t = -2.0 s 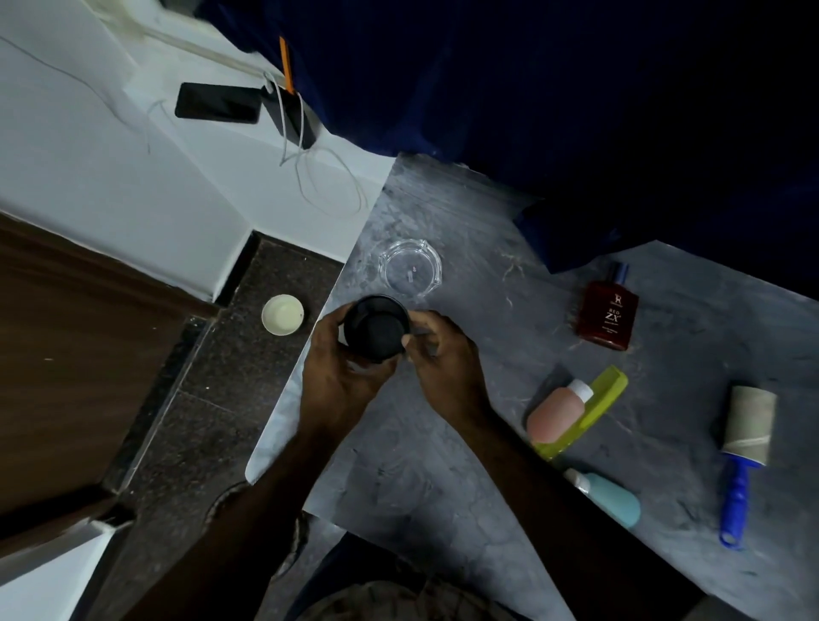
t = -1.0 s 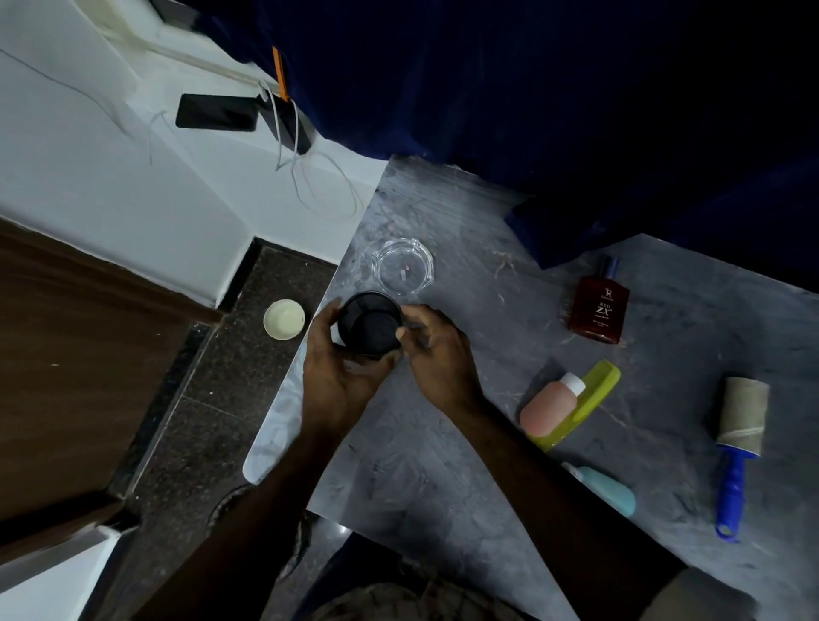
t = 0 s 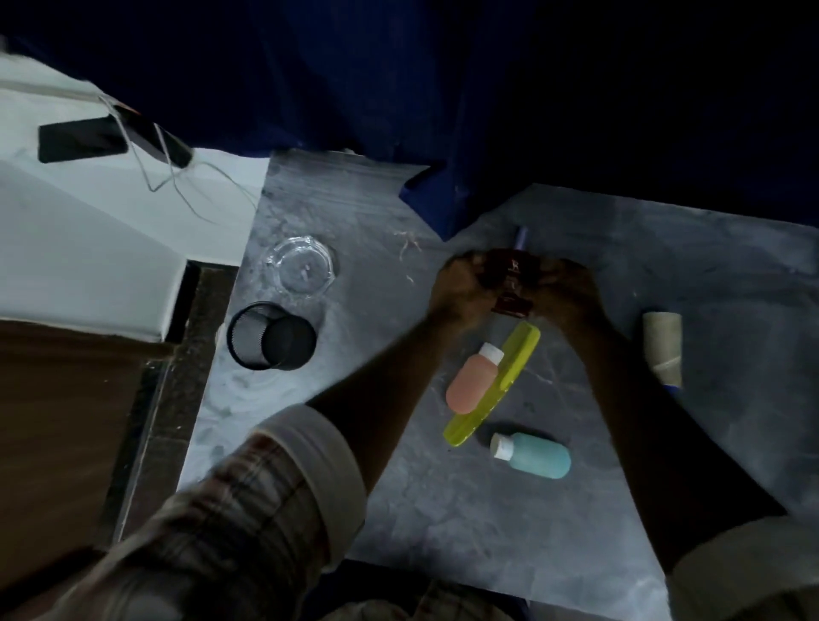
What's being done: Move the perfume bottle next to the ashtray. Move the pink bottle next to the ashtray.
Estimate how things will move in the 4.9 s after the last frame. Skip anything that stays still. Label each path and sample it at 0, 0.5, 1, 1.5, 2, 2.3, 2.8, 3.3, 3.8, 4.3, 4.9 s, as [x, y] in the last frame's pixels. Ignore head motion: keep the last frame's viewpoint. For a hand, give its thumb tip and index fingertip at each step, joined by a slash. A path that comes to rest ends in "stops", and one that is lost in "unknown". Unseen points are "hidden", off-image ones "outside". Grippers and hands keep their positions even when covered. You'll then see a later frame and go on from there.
dark red perfume bottle: [512, 280] [399, 279] [365, 256] stops
pink bottle with white cap: [473, 380] [473, 380] [473, 380] [473, 380] [473, 380] [470, 382] [419, 361] [354, 300] stops
left hand: [509, 289]/[494, 272] [375, 319]/[369, 276] [348, 277]/[335, 246] [347, 281]/[328, 255] [386, 342]/[398, 316] [468, 390]/[458, 372] [409, 354]/[407, 346] [348, 329]/[342, 301] [362, 318]/[335, 289] [362, 326]/[334, 291] [365, 334]/[338, 299]
right hand: [524, 296]/[529, 280] [412, 295]/[415, 272] [376, 271]/[384, 246] [378, 273]/[382, 251] [488, 317]/[489, 301] [479, 385]/[496, 368] [445, 392]/[426, 343] [367, 312]/[361, 293] [370, 307]/[360, 278] [370, 308]/[361, 280] [366, 313]/[363, 284]

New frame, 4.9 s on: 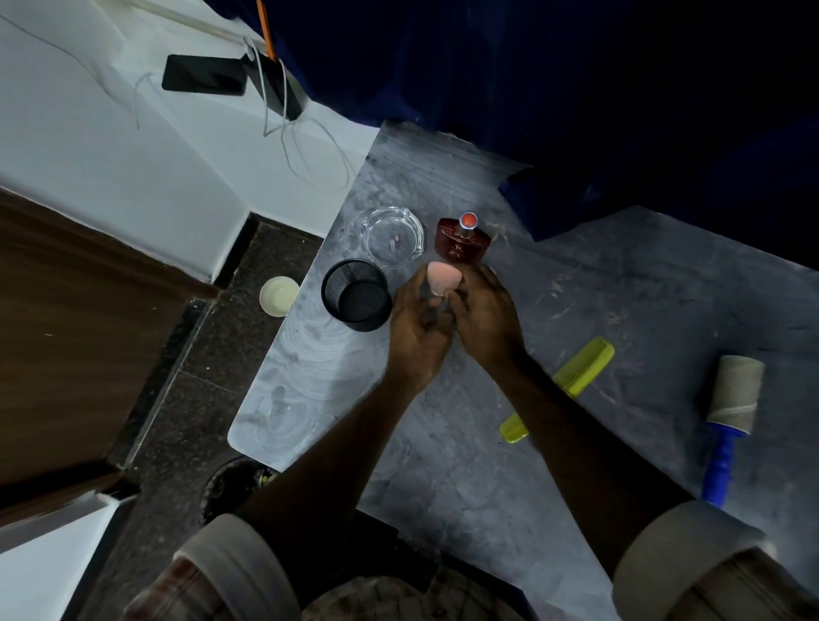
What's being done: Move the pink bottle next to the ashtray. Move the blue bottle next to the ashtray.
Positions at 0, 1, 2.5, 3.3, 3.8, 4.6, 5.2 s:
light blue bottle with white cap: [569, 461] [569, 461] [427, 311] [430, 321] [431, 322] [422, 320] [424, 323]
left hand: [450, 313]/[429, 273] [438, 354]/[439, 320] [437, 337]/[417, 299] [437, 345]/[419, 306] [437, 350]/[414, 304] [431, 355]/[407, 307] [431, 362]/[410, 313]
right hand: [454, 293]/[455, 265] [536, 344]/[543, 321] [437, 325]/[439, 304] [444, 337]/[444, 312] [445, 338]/[446, 311] [432, 335]/[432, 310] [436, 339]/[437, 312]

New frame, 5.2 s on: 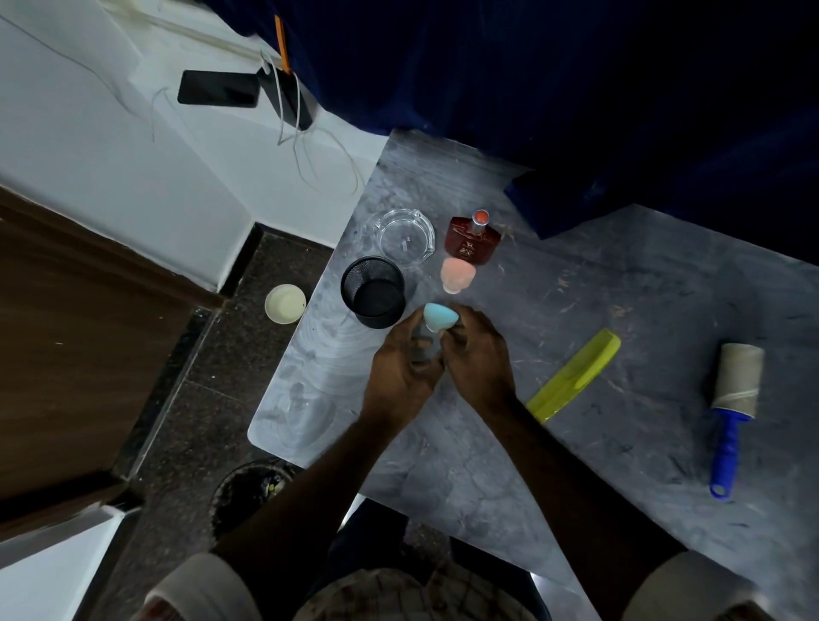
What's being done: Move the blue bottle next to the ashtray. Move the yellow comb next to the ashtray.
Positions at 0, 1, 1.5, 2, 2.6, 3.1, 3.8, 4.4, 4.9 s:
yellow comb: [573, 376] [578, 379] [581, 376] [563, 384] [502, 309] stops
left hand: [447, 354]/[425, 307] [544, 422]/[535, 379] [555, 414]/[544, 395] [532, 404]/[534, 397] [497, 360]/[489, 334] [478, 374]/[480, 347] [486, 385]/[479, 352] [642, 444]/[653, 413] [693, 439]/[706, 445]
right hand: [451, 332]/[451, 306] [561, 399]/[582, 398] [557, 400]/[587, 394] [553, 407]/[568, 393] [507, 325]/[515, 295] [504, 326]/[519, 294] [502, 327]/[521, 292] [722, 424]/[720, 422] [723, 453]/[724, 448]

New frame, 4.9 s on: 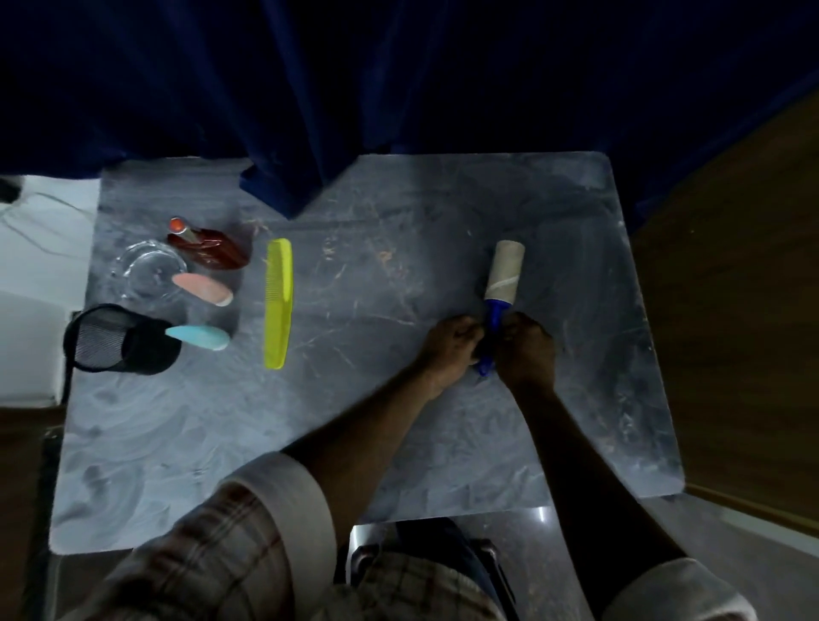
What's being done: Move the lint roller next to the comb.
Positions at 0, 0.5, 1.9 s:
lint roller with blue handle: [499, 301] [345, 309] [305, 307]
left hand: [473, 337]/[485, 337] [327, 366]/[334, 344] [279, 369]/[284, 344]
right hand: [499, 337]/[502, 333] [347, 343]/[349, 345] [316, 341]/[336, 326]

